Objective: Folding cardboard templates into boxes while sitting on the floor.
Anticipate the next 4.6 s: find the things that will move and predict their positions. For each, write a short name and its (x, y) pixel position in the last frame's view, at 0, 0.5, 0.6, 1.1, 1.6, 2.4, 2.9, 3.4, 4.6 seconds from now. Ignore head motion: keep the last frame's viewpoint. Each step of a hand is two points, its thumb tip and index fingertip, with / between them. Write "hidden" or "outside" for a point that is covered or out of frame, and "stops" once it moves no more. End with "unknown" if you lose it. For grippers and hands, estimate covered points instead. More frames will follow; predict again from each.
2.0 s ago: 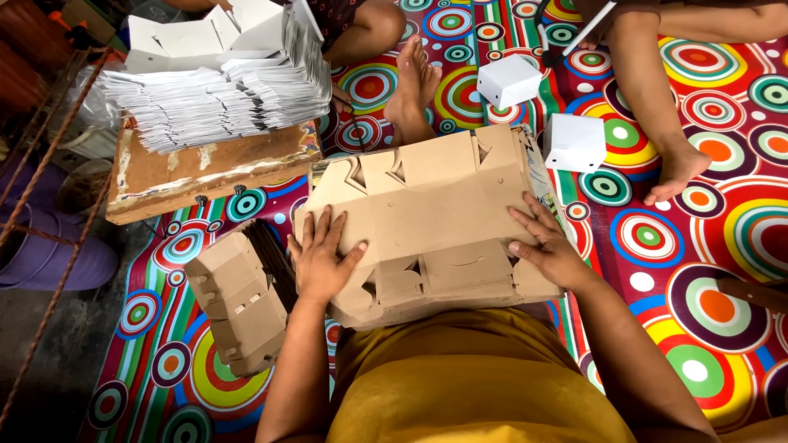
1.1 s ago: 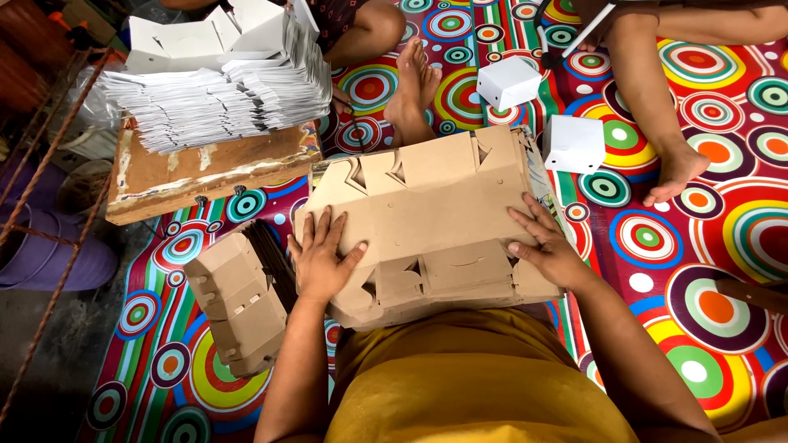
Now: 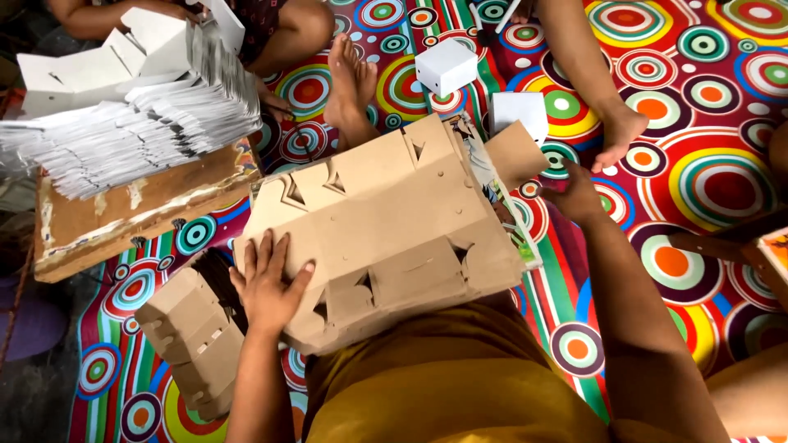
brown cardboard box with holes: (515, 155) (518, 154) (518, 156) (564, 107) (438, 203) (321, 253) (311, 218) (300, 215) (264, 150)
left hand: (309, 267)/(287, 236) (310, 270)/(286, 236) (310, 271)/(286, 237) (283, 253)/(257, 213) (369, 257)/(352, 175) (347, 299)/(251, 226) (238, 254)/(291, 225) (220, 268)/(280, 228) (391, 309)/(256, 315)
right hand: (535, 190)/(562, 159) (526, 154)/(544, 137) (529, 156)/(548, 136) (582, 133)/(602, 93) (498, 202)/(476, 173) (424, 173)/(429, 176) (365, 242)/(354, 234) (386, 207)/(388, 212) (358, 229)/(354, 227)

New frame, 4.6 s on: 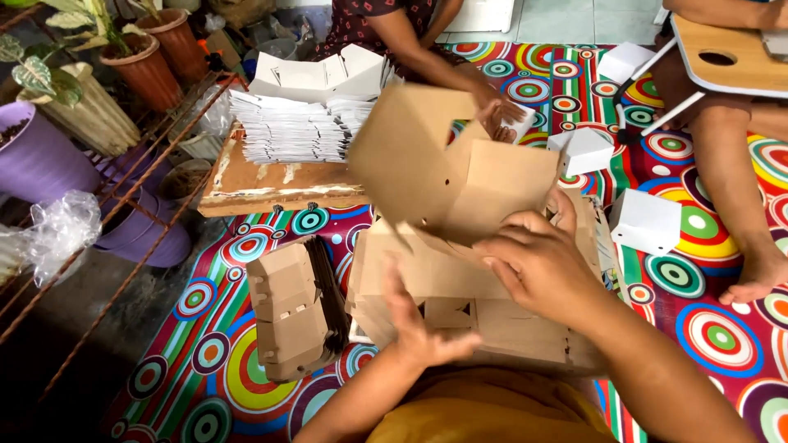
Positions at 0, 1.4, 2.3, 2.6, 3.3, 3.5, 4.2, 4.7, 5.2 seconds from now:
brown cardboard box with holes: (453, 172) (466, 255) (478, 270) (476, 269) (474, 267) (473, 268) (476, 268) (472, 267) (461, 269)
stack of flat brown cardboard templates: (468, 302) (468, 302) (475, 290) (473, 287) (476, 287) (473, 287) (474, 286) (470, 283) (457, 287)
left hand: (485, 341)/(389, 295) (464, 322)/(463, 316) (371, 279)/(367, 247) (377, 264)/(349, 246) (370, 271)/(356, 248) (370, 270)/(359, 247) (373, 274)/(353, 253) (374, 267)/(355, 247) (372, 269)/(355, 245)
right hand: (487, 259)/(486, 257) (527, 315)/(518, 281) (598, 299)/(605, 277) (578, 273)/(593, 261) (568, 260)/(586, 242) (561, 268)/(584, 255) (574, 271)/(591, 245) (569, 275)/(589, 253) (568, 270)/(587, 246)

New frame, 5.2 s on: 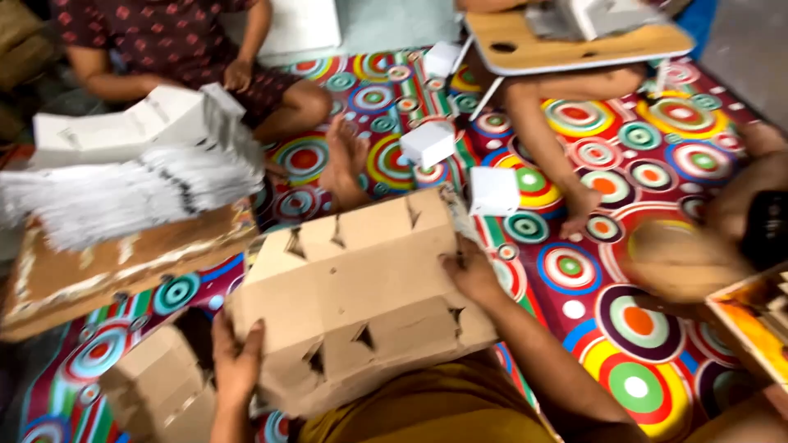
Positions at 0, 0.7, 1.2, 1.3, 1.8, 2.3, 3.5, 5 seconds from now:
brown cardboard box with holes: (677, 258) (548, 261) (554, 260) (555, 260) (582, 241) (378, 333) (364, 297) (347, 294)
left hand: (257, 325)/(230, 305) (248, 321)/(220, 310) (254, 318)/(225, 307) (254, 319)/(225, 310) (203, 336)/(167, 320) (388, 381)/(322, 281) (321, 338)/(342, 302) unknown
right hand: (443, 256)/(452, 228) (517, 265)/(567, 249) (524, 289)/(576, 262) (522, 269)/(577, 262) (583, 263)/(589, 256) (438, 375)/(420, 286) (423, 343)/(423, 321) (384, 376)/(380, 313)

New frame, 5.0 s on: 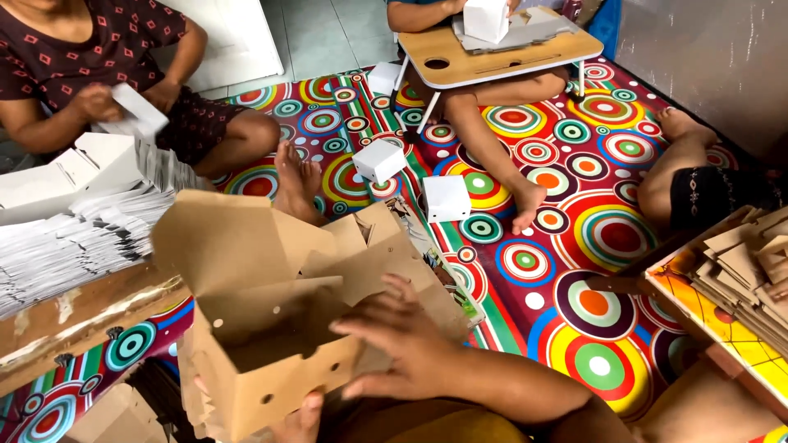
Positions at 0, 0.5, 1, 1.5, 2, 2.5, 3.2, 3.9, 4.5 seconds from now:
brown cardboard box with holes: (265, 314) (266, 282) (294, 301) (310, 300) (318, 294) (311, 305) (328, 306) (325, 314) (321, 317)
stack of flat brown cardboard templates: (369, 302) (369, 302) (369, 302) (369, 302) (369, 302) (369, 302) (369, 302) (331, 328) (329, 331)
right hand: (344, 393)/(335, 330) (357, 322)/(347, 328) (380, 307)/(370, 301) (369, 331)/(349, 323) (368, 326)/(347, 327) (399, 297)/(396, 296) (462, 288)/(451, 281) (444, 302)/(437, 267) (419, 282)/(418, 255)

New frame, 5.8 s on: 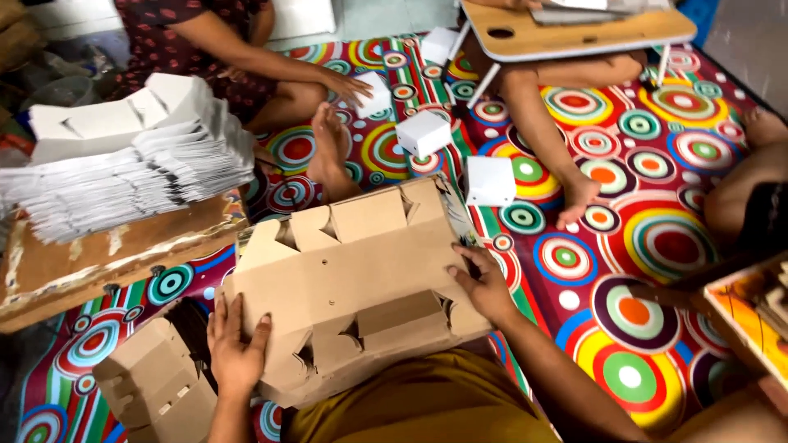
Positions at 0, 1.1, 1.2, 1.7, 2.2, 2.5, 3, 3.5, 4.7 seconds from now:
brown cardboard box with holes: hidden hidden hidden hidden hidden hidden (616, 262) (616, 262) (525, 255)
right hand: (452, 269)/(454, 247) (450, 268)/(452, 246) (449, 269)/(451, 247) (449, 269)/(450, 246) (448, 269)/(450, 247) (447, 269)/(451, 247) (448, 270)/(450, 247) (448, 269)/(450, 247) (507, 272)/(531, 251)

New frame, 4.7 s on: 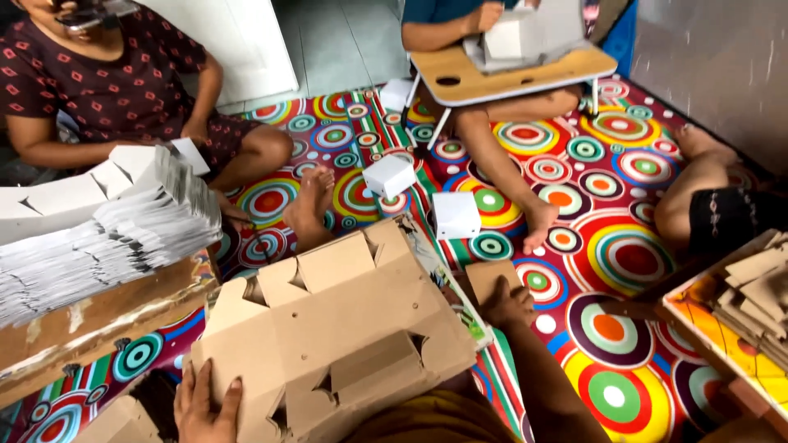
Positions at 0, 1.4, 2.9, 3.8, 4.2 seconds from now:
brown cardboard box with holes: (495, 285) (328, 404) (304, 387) (340, 406) (351, 385)
left hand: (236, 383)/(205, 362) (328, 429)/(306, 387) outside/(236, 373) outside/(332, 407) outside/(285, 413)
right hand: (482, 304)/(502, 280) (386, 435)/(371, 389) (417, 361)/(414, 358) (392, 350)/(381, 353) (425, 292)/(421, 289)

